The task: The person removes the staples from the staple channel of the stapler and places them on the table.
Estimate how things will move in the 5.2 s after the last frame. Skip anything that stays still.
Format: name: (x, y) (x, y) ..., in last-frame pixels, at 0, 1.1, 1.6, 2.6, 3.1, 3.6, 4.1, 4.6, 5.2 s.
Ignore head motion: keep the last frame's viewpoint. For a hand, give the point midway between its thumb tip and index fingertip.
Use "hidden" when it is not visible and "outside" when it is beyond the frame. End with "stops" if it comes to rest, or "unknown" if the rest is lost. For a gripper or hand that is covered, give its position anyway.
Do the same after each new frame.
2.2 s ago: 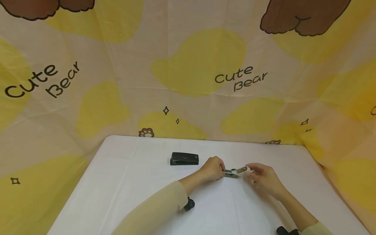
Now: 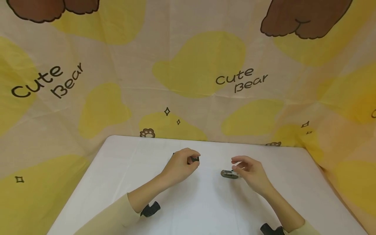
black stapler: (190, 159) (190, 159) (190, 159) (186, 158) (187, 160) (187, 164) (186, 168) (188, 173) (192, 180)
left hand: (197, 160) (172, 152) (173, 154) (175, 157) (175, 159) (175, 162) (175, 167) (176, 172) (180, 178)
right hand: (230, 165) (203, 154) (195, 155) (194, 159) (194, 161) (194, 165) (195, 169) (196, 175) (200, 182)

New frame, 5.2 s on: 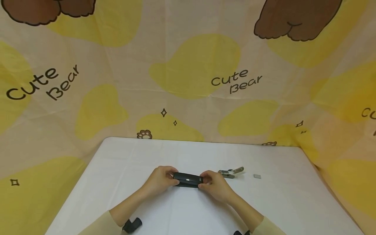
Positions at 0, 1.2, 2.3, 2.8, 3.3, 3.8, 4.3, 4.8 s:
black stapler: (188, 180) (199, 194) (207, 201) (207, 201) (205, 200) (204, 200) stops
left hand: (177, 179) (187, 194) (193, 202) (190, 202) (189, 203) stops
right hand: (197, 182) (208, 198) (218, 204) (209, 200) (201, 201) (196, 203) stops

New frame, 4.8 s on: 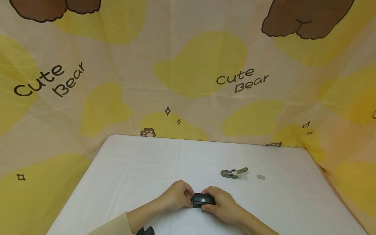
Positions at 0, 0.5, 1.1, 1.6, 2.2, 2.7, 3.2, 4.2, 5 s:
right hand: (198, 203) (198, 203) (198, 203) (198, 202) (198, 203) (199, 202) (202, 200) (206, 199) (211, 199)

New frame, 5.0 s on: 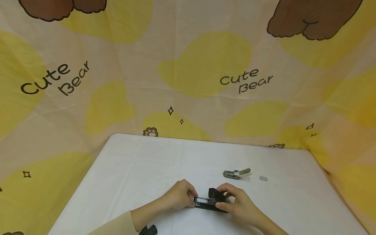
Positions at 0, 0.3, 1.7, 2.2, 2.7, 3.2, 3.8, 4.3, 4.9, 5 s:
black stapler: (212, 202) (213, 202) (216, 204) (220, 205) (223, 204) (226, 204) stops
right hand: (213, 199) (215, 199) (227, 199) (234, 200) (239, 202) (243, 203) (245, 207) (245, 208) (250, 195) (249, 194)

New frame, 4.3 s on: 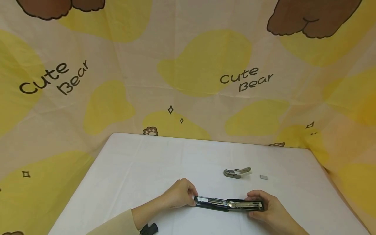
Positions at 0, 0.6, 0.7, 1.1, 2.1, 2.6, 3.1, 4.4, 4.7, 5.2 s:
right hand: (245, 207) (251, 194) (249, 193) (235, 196) (212, 207) (208, 208) (207, 208) (202, 202) stops

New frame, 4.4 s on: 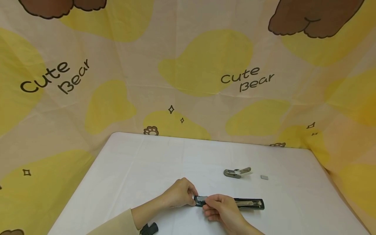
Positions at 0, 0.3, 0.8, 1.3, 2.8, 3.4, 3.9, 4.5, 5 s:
long silver strip of staples: (203, 198) (202, 198) (202, 198) (202, 198) (236, 184) (256, 179) (267, 180) (267, 189) (267, 192)
right hand: (202, 202) (202, 202) (202, 202) (203, 201) (239, 187) (258, 181) (269, 182) (269, 192) (268, 195)

